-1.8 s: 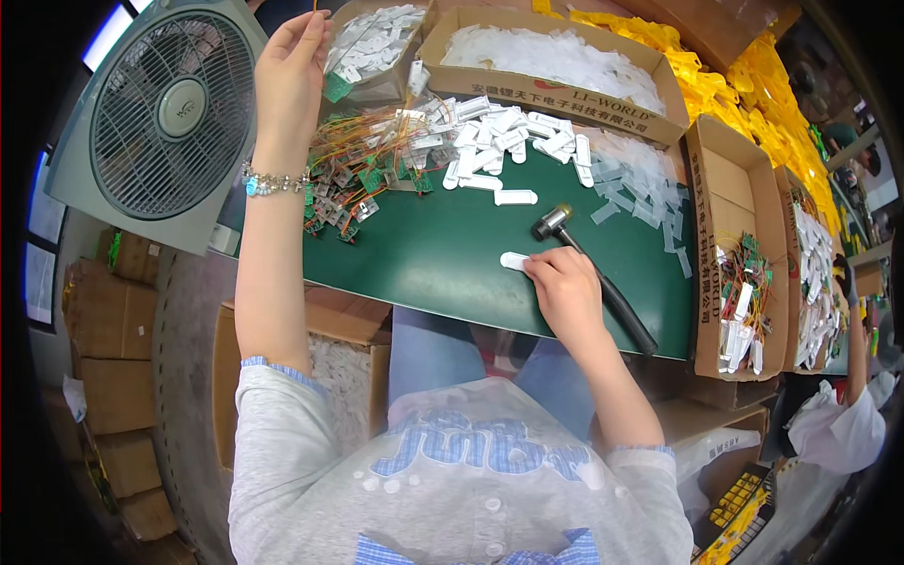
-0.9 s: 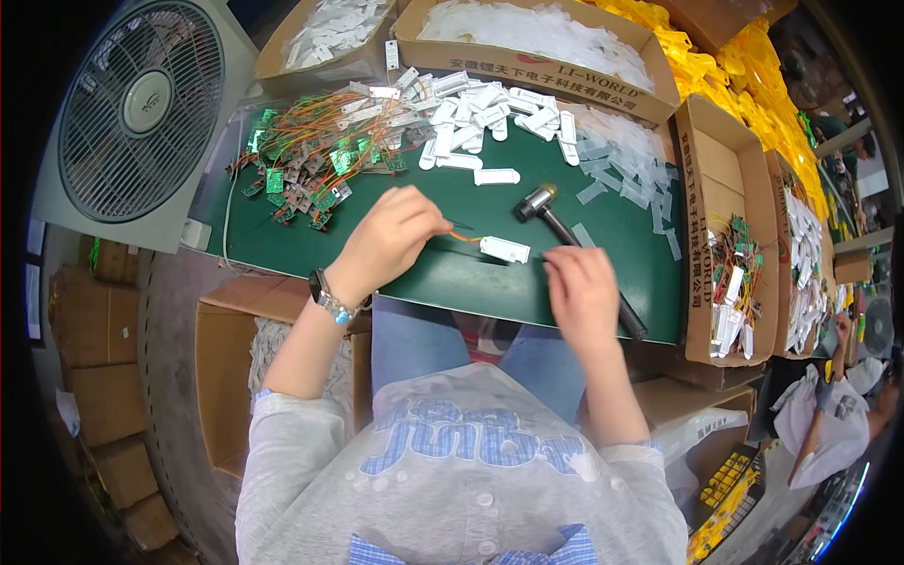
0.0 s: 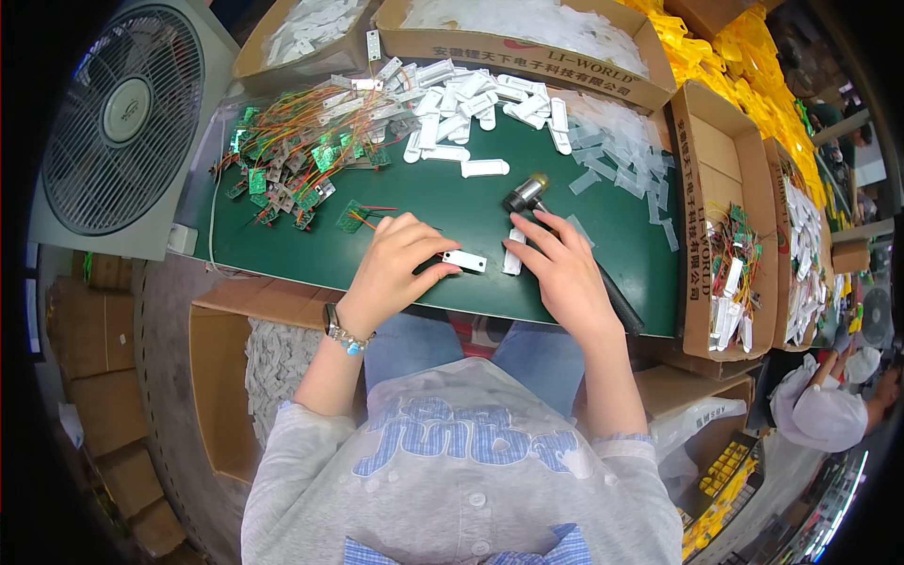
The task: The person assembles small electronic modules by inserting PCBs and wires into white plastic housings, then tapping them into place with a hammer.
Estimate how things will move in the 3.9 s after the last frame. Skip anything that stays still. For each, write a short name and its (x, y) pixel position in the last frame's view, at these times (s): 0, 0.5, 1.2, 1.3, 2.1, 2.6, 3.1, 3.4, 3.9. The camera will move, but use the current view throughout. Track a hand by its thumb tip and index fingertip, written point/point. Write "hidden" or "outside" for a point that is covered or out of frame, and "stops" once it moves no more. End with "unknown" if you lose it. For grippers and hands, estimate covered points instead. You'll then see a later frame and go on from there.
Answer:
white plastic housing: (514, 253) (500, 277) (491, 273) (492, 272) (491, 274) (488, 274) (488, 273) stops
wired green PCB with white LED board: (410, 237) (413, 242) (426, 248) (427, 248) (428, 255) (437, 237) stops
left hand: (451, 271)/(452, 247) (456, 275)/(453, 254) (470, 282)/(471, 258) (460, 275)/(462, 256) (448, 291)/(456, 283) (459, 285)/(458, 268) (460, 286)/(468, 261) (461, 285)/(472, 267) (470, 285)/(481, 264)
right hand: (539, 267)/(516, 237) (513, 291)/(510, 254) (512, 296)/(493, 270) (513, 296)/(491, 272) (505, 299)/(488, 271) (513, 294)/(482, 276) (512, 295)/(483, 276) (522, 281)/(505, 267) (586, 230)/(594, 216)

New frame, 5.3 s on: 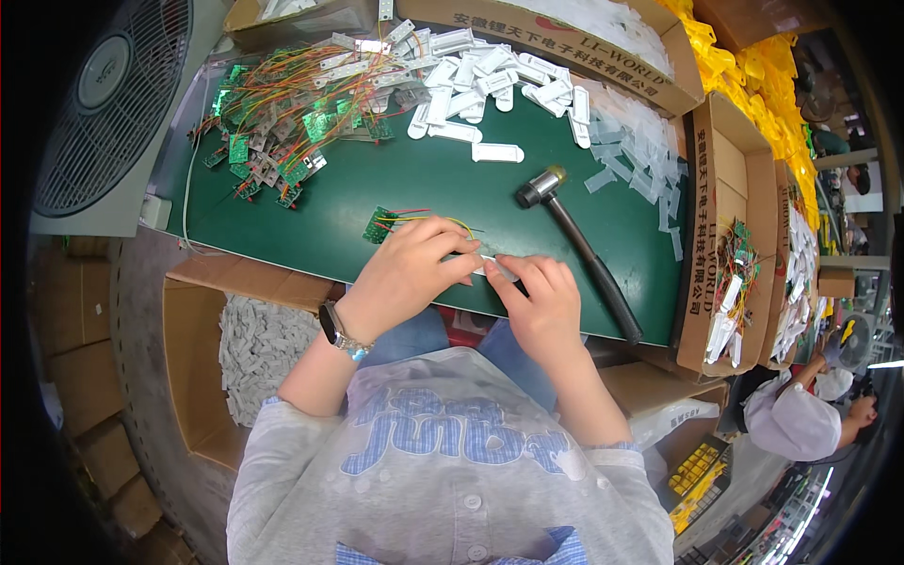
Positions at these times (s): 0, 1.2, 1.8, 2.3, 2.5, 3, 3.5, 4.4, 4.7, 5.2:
black-handled mallet hammer: (579, 247) (615, 307) (573, 291) (572, 239) (581, 252) stops
white plastic housing: (493, 266) (504, 262) (502, 258) (496, 261) (483, 247) (729, 314) hidden hidden hidden hidden
wired green PCB with white LED board: (435, 226) (446, 220) (451, 214) (443, 217) (436, 200) (736, 273) hidden hidden hidden hidden
white plastic housing: (497, 153) (497, 153) (497, 153) (497, 153) (497, 153) (497, 153) (469, 224) (473, 253) (493, 256) (495, 256)
wired green PCB with white LED board: hidden hidden hidden hidden hidden hidden hidden (339, 86) (419, 192) (426, 224)
left hand: (464, 283)/(469, 260) (467, 277)/(478, 258) (470, 281)/(460, 224) (470, 280)/(473, 240) (440, 254)/(444, 239) (430, 215)/(440, 197) (448, 259)/(458, 223) (345, 82)/(340, 69) (430, 226)/(449, 212) (453, 256)/(465, 244)
right hand: (502, 289)/(489, 267) (612, 342)/(625, 331) (585, 325)/(594, 309) (559, 287)/(566, 257) (496, 272)/(484, 239) (731, 329)/(745, 313) (538, 295)/(533, 266) (483, 274)/(466, 247) (499, 269)/(511, 233) (508, 283)/(490, 253)

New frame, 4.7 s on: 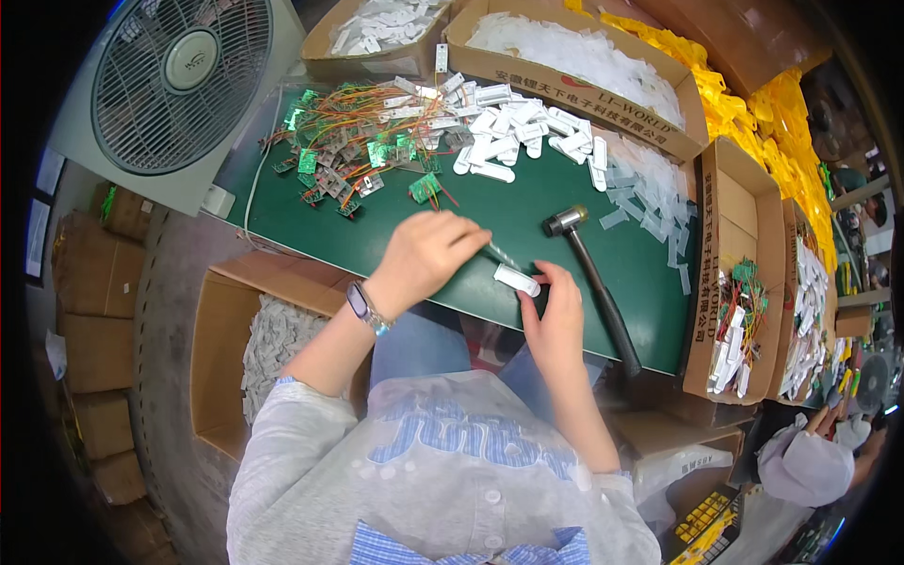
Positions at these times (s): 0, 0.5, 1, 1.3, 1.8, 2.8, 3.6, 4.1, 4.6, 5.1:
wired green PCB with white LED board: (459, 219) (462, 249) (465, 248) (465, 248) (469, 240) (479, 231) (482, 235) (476, 239) stops
translucent plastic cover strip: hidden hidden hidden hidden hidden hidden hidden hidden (676, 223) (514, 280)
left hand: (466, 248)/(483, 238) (483, 278)/(494, 269) (487, 275)/(496, 266) (485, 272)/(496, 260) (477, 295)/(488, 284) (494, 288)/(502, 262) (499, 293)/(512, 268) (494, 290)/(505, 270) (503, 290)/(509, 262) (504, 297)/(509, 260)
right hand: (522, 295)/(534, 262) (530, 308)/(515, 278) (529, 309)/(515, 279) (529, 308)/(516, 280) (533, 303)/(517, 276) (534, 304)/(510, 280) (535, 305)/(515, 281) (637, 254)/(629, 243) (672, 238)/(675, 221) (526, 296)/(519, 278)

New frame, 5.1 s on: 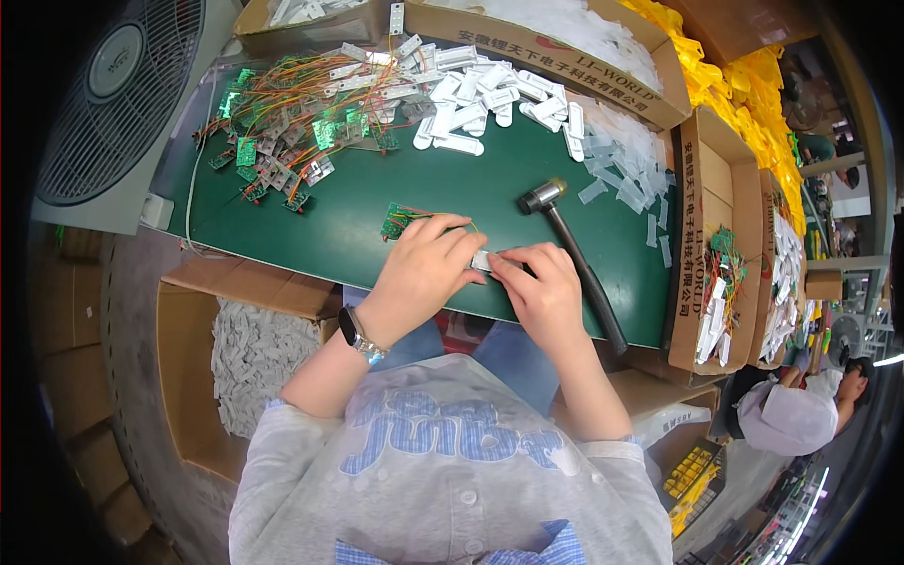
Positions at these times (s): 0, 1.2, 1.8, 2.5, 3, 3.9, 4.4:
black-handled mallet hammer: (573, 254) (601, 286) (585, 298) (562, 239) (576, 243) stops
white plastic housing: (490, 264) (499, 263) (499, 261) (495, 260) (533, 202) hidden hidden
wired green PCB with white LED board: (444, 223) (448, 223) (449, 224) (446, 223) (492, 192) hidden hidden
translucent plastic cover strip: (487, 261) (499, 263) (499, 261) (495, 260) (533, 202) hidden hidden
left hand: (478, 280)/(480, 240) (479, 278)/(480, 257) (481, 277)/(477, 238) (477, 281)/(466, 227) (410, 242)/(413, 227) (417, 236)/(423, 220) (381, 76)/(382, 70)
right hand: (502, 277)/(494, 260) (599, 357)/(605, 344) (589, 360)/(600, 346) (581, 309)/(598, 287) (542, 234)/(548, 217) (562, 121)/(565, 111) (552, 126)/(551, 106)

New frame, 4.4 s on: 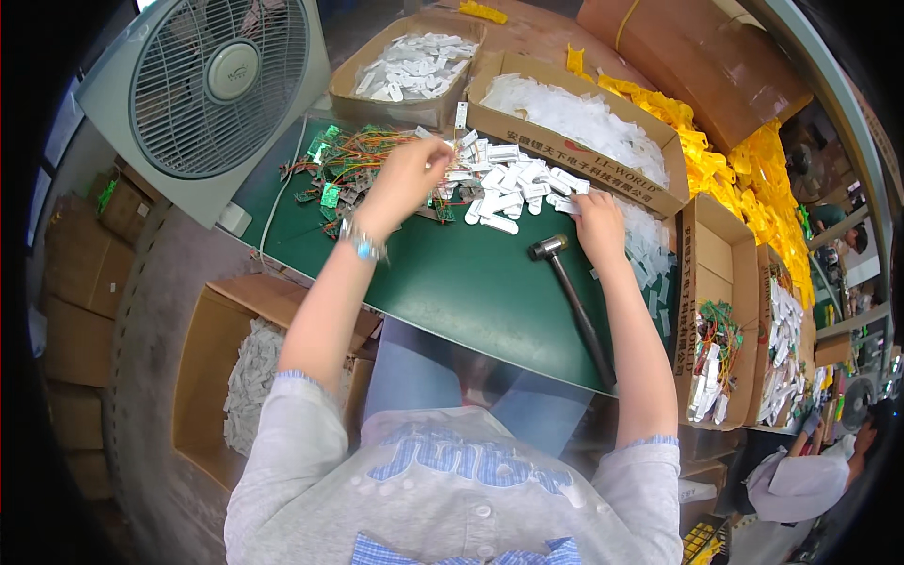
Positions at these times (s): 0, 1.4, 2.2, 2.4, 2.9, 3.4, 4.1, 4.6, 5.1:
white plastic housing: (568, 206) (552, 319) (525, 331) stops
wired gray-backed PCB with white LED board: hidden (446, 116) (475, 303) (475, 302) (473, 303) (475, 301) (474, 305) (481, 297) (482, 299)
left hand: (444, 161)/(445, 156) (435, 74)/(427, 66) (511, 323)/(513, 315) (511, 322)/(512, 314) (489, 319)/(493, 312) (487, 327)/(494, 321) (496, 334)/(501, 319) (493, 333)/(508, 316) (496, 333)/(513, 314)
right hand: (575, 217)/(575, 199) (556, 335)/(561, 310) (532, 343)/(532, 313) (531, 343)/(529, 315) (534, 352)/(518, 325) (528, 354)/(520, 327) (538, 349)/(519, 327) stops

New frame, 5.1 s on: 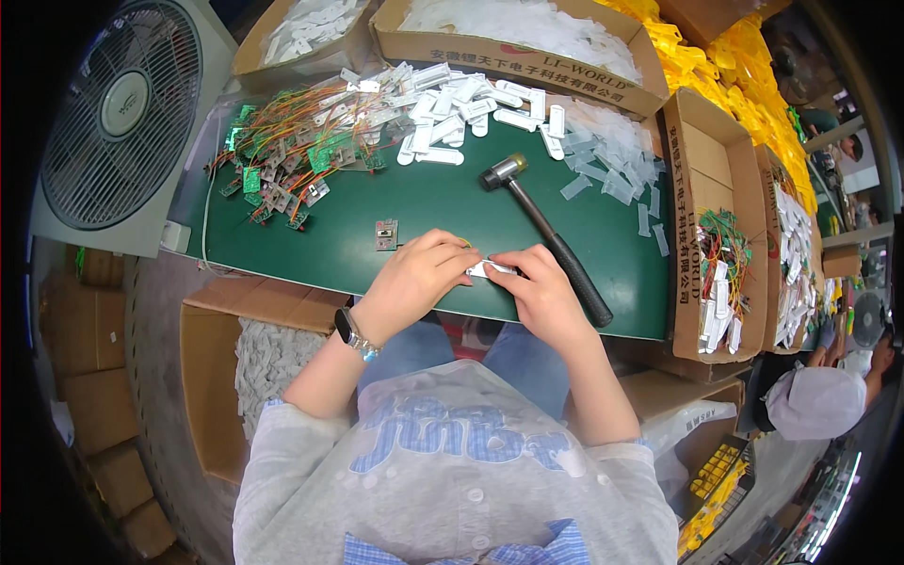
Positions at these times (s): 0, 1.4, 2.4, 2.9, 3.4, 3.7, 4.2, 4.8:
black-handled mallet hammer: (545, 230) (545, 230) (588, 242) (603, 300) (536, 292) (542, 289) (581, 230) (581, 230)
left hand: (463, 281)/(477, 256) (469, 285)/(477, 247) (472, 286)/(476, 269) (471, 284)/(479, 266) (472, 284)/(464, 242) (473, 286)/(464, 246) (467, 287)/(464, 248) outside
right hand: (512, 290)/(488, 269) (497, 285)/(490, 268) (588, 317)/(599, 306) (618, 358)/(627, 332) (602, 338)/(602, 311) (598, 336)/(595, 310) (532, 275)/(527, 236) (745, 246)/(761, 229)

